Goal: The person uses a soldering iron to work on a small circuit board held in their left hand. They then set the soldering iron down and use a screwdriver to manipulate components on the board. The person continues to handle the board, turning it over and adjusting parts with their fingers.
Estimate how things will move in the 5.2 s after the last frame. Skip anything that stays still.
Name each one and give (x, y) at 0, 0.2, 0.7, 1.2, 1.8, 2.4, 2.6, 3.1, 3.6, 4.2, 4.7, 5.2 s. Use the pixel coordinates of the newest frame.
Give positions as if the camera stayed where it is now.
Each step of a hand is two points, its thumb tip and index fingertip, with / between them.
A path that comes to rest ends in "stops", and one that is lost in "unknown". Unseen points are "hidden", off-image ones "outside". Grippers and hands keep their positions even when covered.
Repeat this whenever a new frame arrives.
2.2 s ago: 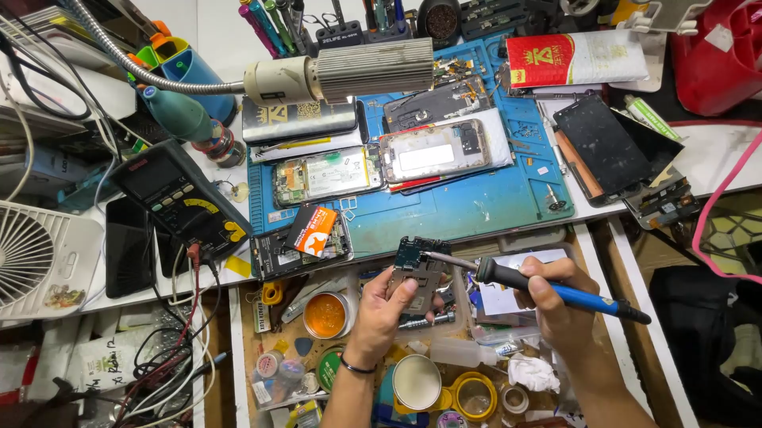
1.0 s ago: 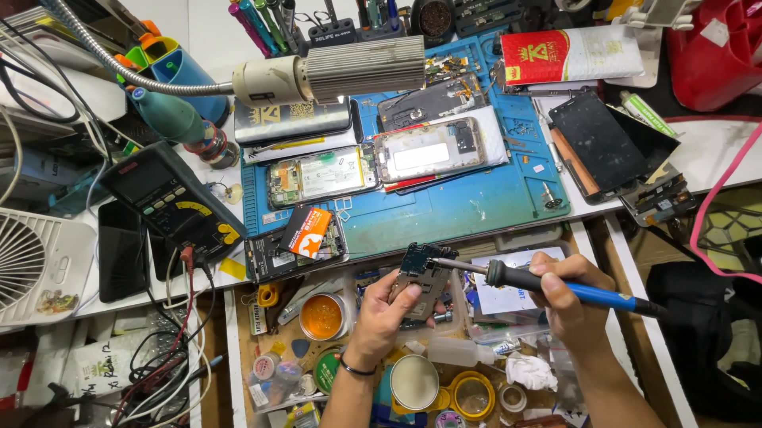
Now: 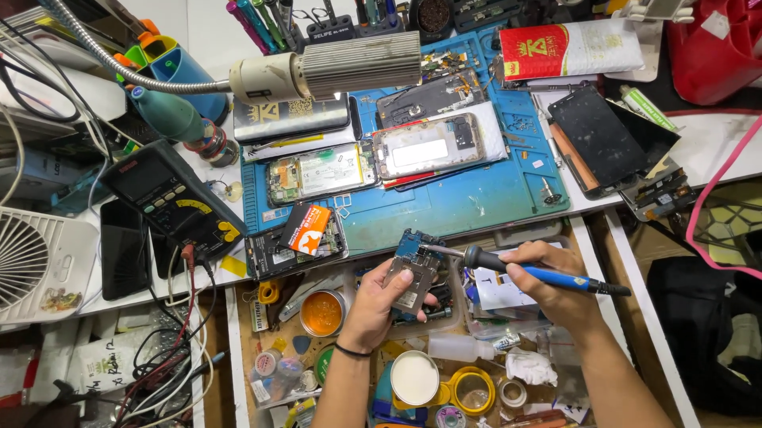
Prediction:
blue and black soldering iron: (524, 272) (519, 269) (515, 269) (519, 267) (516, 267) (512, 265) stops
left hand: (412, 273)/(420, 273) (410, 269)/(414, 270) (403, 262)/(401, 257) stops
right hand: (511, 269)/(505, 263) (507, 270)/(501, 264) (502, 268)/(495, 263) (510, 265)/(503, 260) (500, 267)/(493, 261) (498, 272)/(493, 262) stops

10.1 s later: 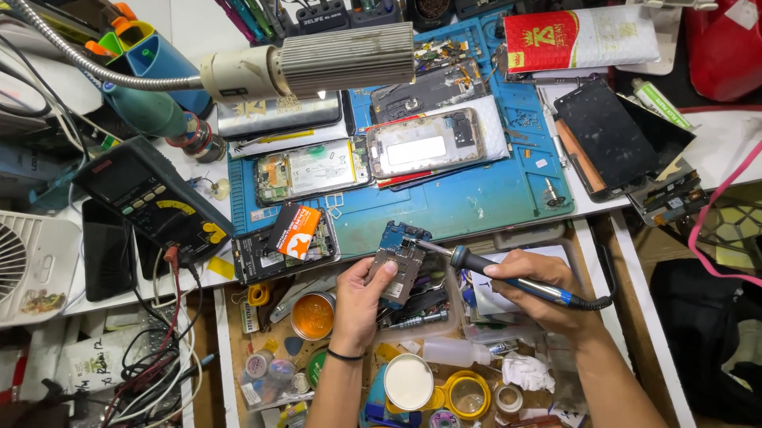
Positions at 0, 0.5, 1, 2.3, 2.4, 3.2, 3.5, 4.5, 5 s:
right hand: (495, 287)/(487, 273) (491, 281)/(482, 273) (500, 281)/(493, 272) (501, 282)/(491, 271) (500, 281)/(490, 271) (504, 281)/(494, 270) (500, 282)/(490, 275) (501, 272)/(492, 264) (499, 273)/(489, 263)

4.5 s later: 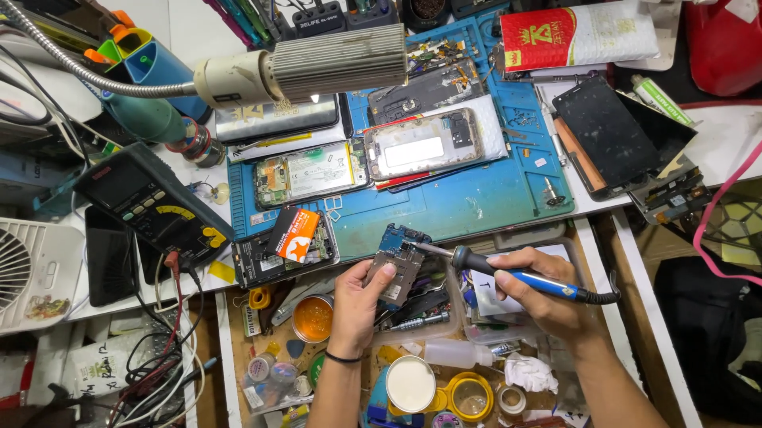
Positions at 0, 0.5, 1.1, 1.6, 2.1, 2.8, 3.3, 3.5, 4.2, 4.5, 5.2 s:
right hand: (499, 274)/(490, 266) (497, 275)/(488, 264) (494, 273)/(486, 265) (492, 291)/(484, 276) (491, 294)/(482, 278) (488, 290)/(478, 285) (494, 284)/(485, 267) stops

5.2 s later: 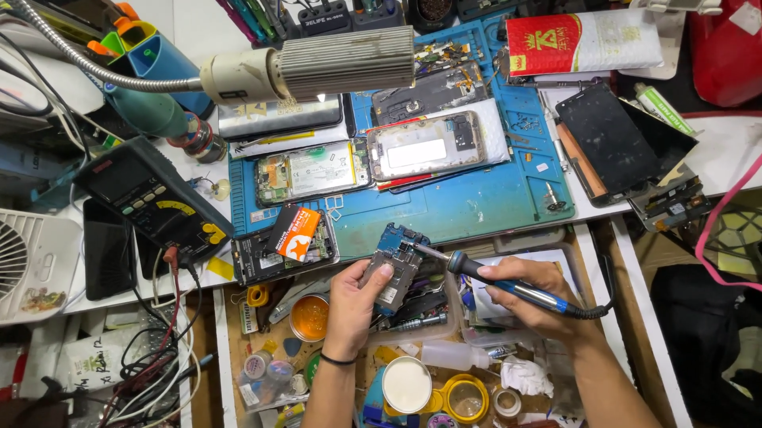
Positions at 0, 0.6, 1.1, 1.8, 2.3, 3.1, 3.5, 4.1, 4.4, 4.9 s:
blue and black soldering iron: (499, 279) (496, 280) (495, 283) (524, 294) (523, 287) (508, 280) (509, 284) (509, 270) (508, 269) (516, 263)
left hand: (389, 267)/(395, 269) (387, 268)/(393, 267) (388, 269)/(394, 267) (389, 268)/(394, 272) (390, 269)/(394, 273) (390, 271)/(396, 272) (390, 269)/(395, 269) (389, 268)/(395, 269) (393, 275)/(397, 271) (406, 286)/(406, 254)
right hand: (492, 291)/(481, 272) (490, 295)/(478, 275) (489, 295)/(475, 277) (514, 302)/(504, 287) (511, 295)/(501, 279) (495, 291)/(485, 271) (494, 293)/(488, 276) (499, 270)/(492, 264) (495, 268)/(489, 262) (511, 259)/(497, 251)

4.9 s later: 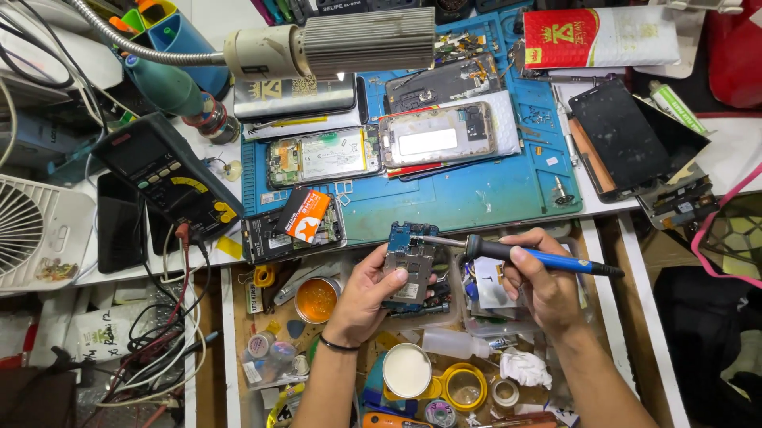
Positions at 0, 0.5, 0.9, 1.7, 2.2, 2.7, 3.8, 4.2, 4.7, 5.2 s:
blue and black soldering iron: (522, 254) (527, 267) (524, 265) (505, 262) (503, 259) (556, 251) outside outside outside outside
small blue phone circuit board: (408, 264) (409, 272) (410, 269) (407, 262) (408, 263) (403, 262) (410, 259) (412, 261) (422, 272) (435, 271)
left hand: (412, 271)/(414, 241) (401, 274)/(403, 246) (405, 269)/(408, 239) (404, 255)/(411, 252) (404, 257)/(401, 247) (402, 257)/(409, 248) (410, 255)/(414, 249) (410, 254)/(413, 253) (425, 273)/(430, 251) (427, 272)/(401, 242)
right hand: (518, 250)/(504, 242) (522, 258)/(506, 246) (518, 259)/(505, 247) (498, 274)/(491, 259) (502, 278)/(492, 264) (554, 248)/(548, 238) outside outside (417, 303)/(421, 244) (434, 283)/(411, 283)

